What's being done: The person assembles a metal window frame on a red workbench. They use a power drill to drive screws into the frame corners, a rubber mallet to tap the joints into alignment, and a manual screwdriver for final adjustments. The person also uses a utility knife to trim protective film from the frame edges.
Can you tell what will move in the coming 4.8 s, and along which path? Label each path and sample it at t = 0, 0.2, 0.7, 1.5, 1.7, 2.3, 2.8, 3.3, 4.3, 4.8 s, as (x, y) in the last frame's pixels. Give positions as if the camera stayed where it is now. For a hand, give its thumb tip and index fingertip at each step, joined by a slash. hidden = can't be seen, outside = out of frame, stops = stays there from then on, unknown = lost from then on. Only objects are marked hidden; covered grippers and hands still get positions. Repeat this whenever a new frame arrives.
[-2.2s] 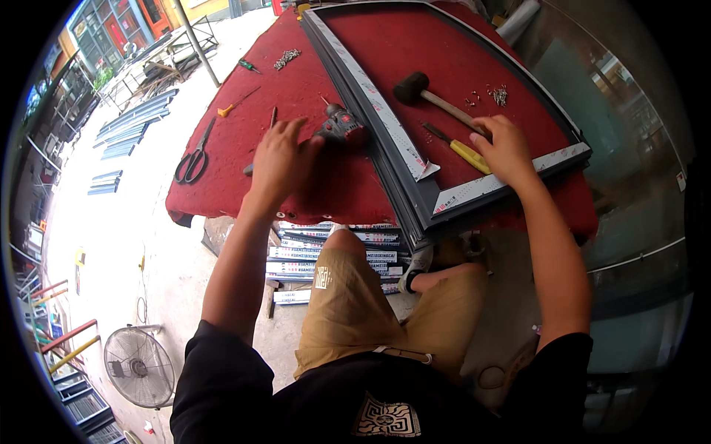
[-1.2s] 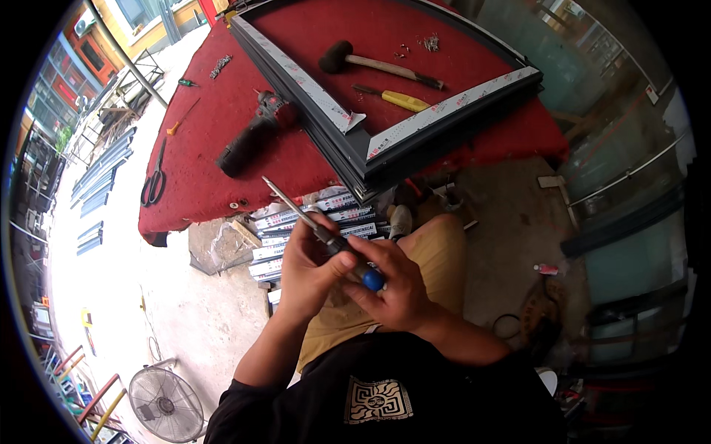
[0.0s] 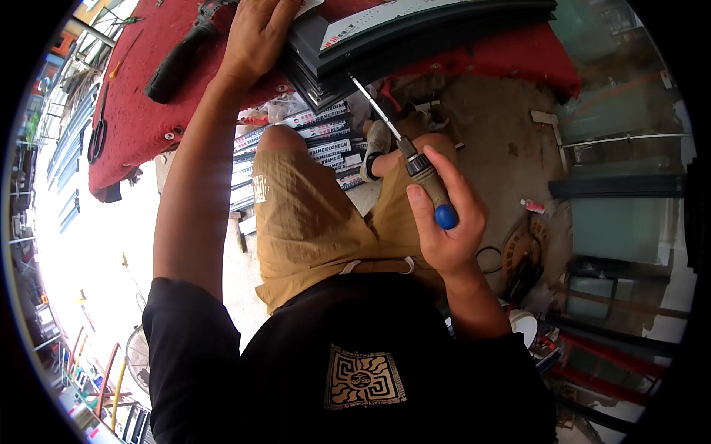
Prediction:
right hand: (413, 188)/(428, 151) (411, 186)/(428, 151) (413, 185)/(429, 149) (408, 184)/(417, 138) (435, 173)/(418, 138) (427, 178)/(425, 135) (414, 186)/(424, 140) (427, 182)/(437, 137) (422, 192)/(432, 145) (422, 187)/(429, 146)

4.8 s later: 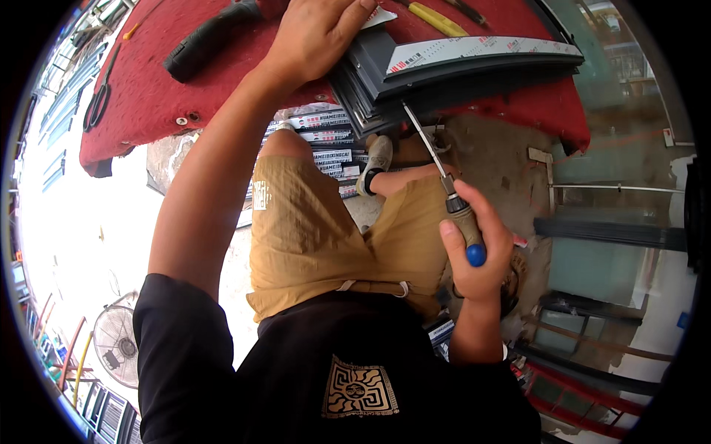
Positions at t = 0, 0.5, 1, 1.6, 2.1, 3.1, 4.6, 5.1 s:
ratchet screwdriver with blue and tan handle: (453, 196) (447, 193) (469, 198) (461, 193) (450, 186) (503, 210) (272, 145) (265, 136)
left hand: (369, 3)/(359, 12) (357, 1)/(353, 4) (351, 1)/outside (352, 2)/outside (358, 1)/(354, 6) outside (248, 155)/(270, 169) (238, 140)/(263, 156)
right hand: (441, 224)/(456, 186) (438, 227)/(453, 184) (464, 221)/(481, 188) (456, 220)/(473, 183) (445, 222)/(461, 187) (477, 249)/(512, 201) (404, 8)/(416, 24) (409, 12)/(423, 24)

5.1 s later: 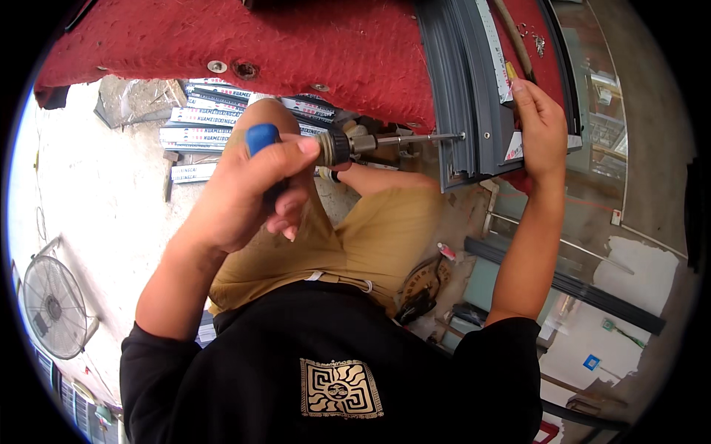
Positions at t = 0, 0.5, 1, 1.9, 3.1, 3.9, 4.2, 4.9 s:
ratchet screwdriver with blue and tan handle: (344, 145) (356, 126) (357, 131) (361, 129) (365, 134) (362, 123) (363, 129) (336, 142)
left hand: (309, 136)/(324, 164) (349, 126)/(347, 109) (346, 182)/(369, 111) (358, 139)/(362, 121) (345, 172)/(377, 131) (359, 138)/(359, 118) (363, 151)/(362, 127) (290, 138)/(332, 113)

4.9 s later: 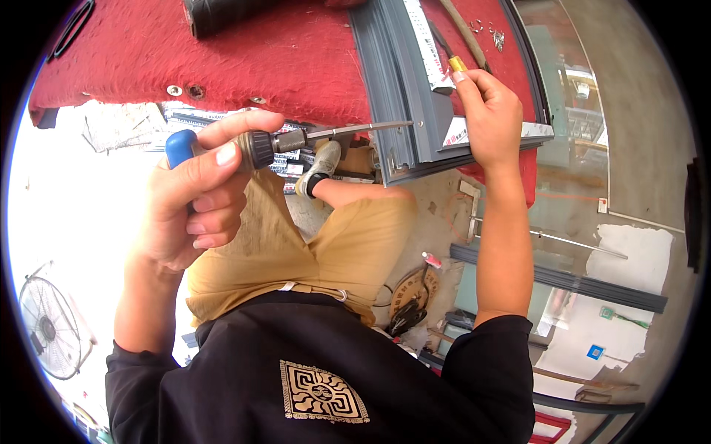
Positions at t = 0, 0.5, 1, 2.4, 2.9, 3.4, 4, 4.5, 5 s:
ratchet screwdriver with blue and tan handle: (271, 145) (289, 146) (288, 143) (303, 127) (304, 121) (302, 132) (300, 127) (281, 129) outside
left hand: (226, 143)/(271, 120) (244, 142)/(286, 122) (246, 140)/(286, 122) (259, 179)/(290, 141) (266, 107)/(294, 107) (278, 171)/(286, 125) (269, 150)/(287, 120) (231, 114)/(277, 108) outside

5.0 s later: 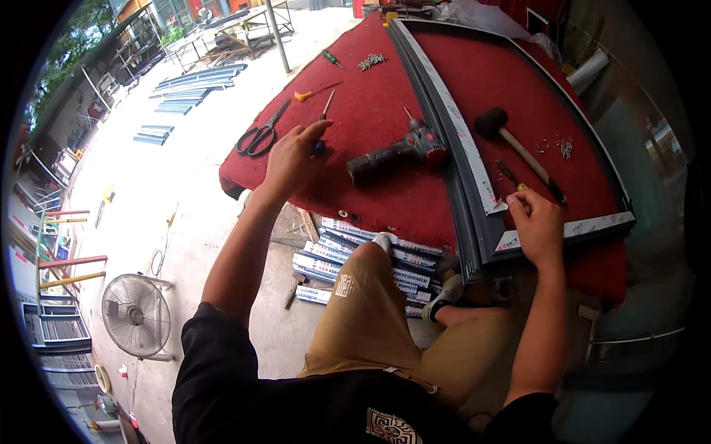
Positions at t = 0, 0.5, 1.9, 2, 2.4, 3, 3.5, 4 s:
black and red cordless drill: (402, 151) (410, 156) (329, 107) stops
dark gray metal window frame: (513, 249) (513, 249) (513, 249) (530, 243) (527, 248) (514, 348) (471, 304) (441, 208)
left hand: (332, 149)/(329, 124) (392, 178)/(387, 144) (418, 150)/(407, 132) (445, 166)/(429, 144) (475, 196)/(439, 156) (458, 283)/(430, 216) (431, 202)/(431, 157) (410, 144)/(419, 112)
right hand: (511, 197)/(514, 200) (508, 198)/(511, 200) (513, 193)/(514, 200) (547, 193)/(547, 204) (564, 211)/(567, 228) (572, 303)/(574, 324) (525, 297)/(529, 315) (437, 224)/(471, 210)

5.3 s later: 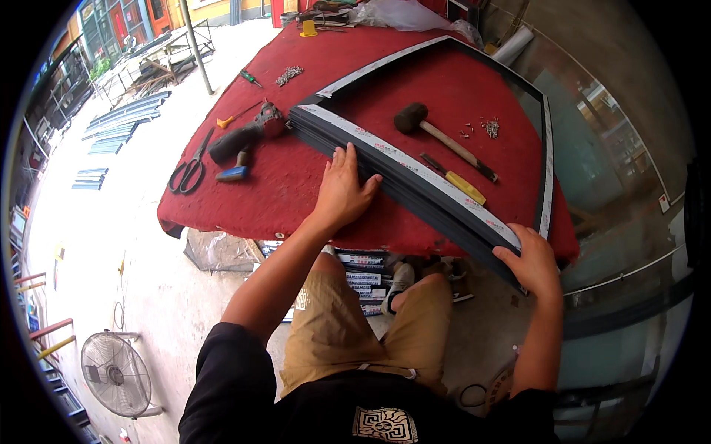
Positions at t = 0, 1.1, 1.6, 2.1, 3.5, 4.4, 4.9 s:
dark gray metal window frame: (389, 166) (358, 178) (359, 189) (366, 179) (386, 205) (409, 227) (415, 231)
left hand: (376, 177)/(345, 143) (317, 122)/(291, 116) (319, 127)/(319, 116) (330, 127)/(330, 116) (331, 126)/(335, 117) (400, 179)/(394, 178) (395, 179)/(390, 172)
right hand: (496, 251)/(510, 228) (396, 235)/(424, 225) (443, 215)/(465, 188) (461, 201)/(463, 204) (457, 195)/(456, 193) (484, 202)/(465, 208) (475, 197)/(463, 203)

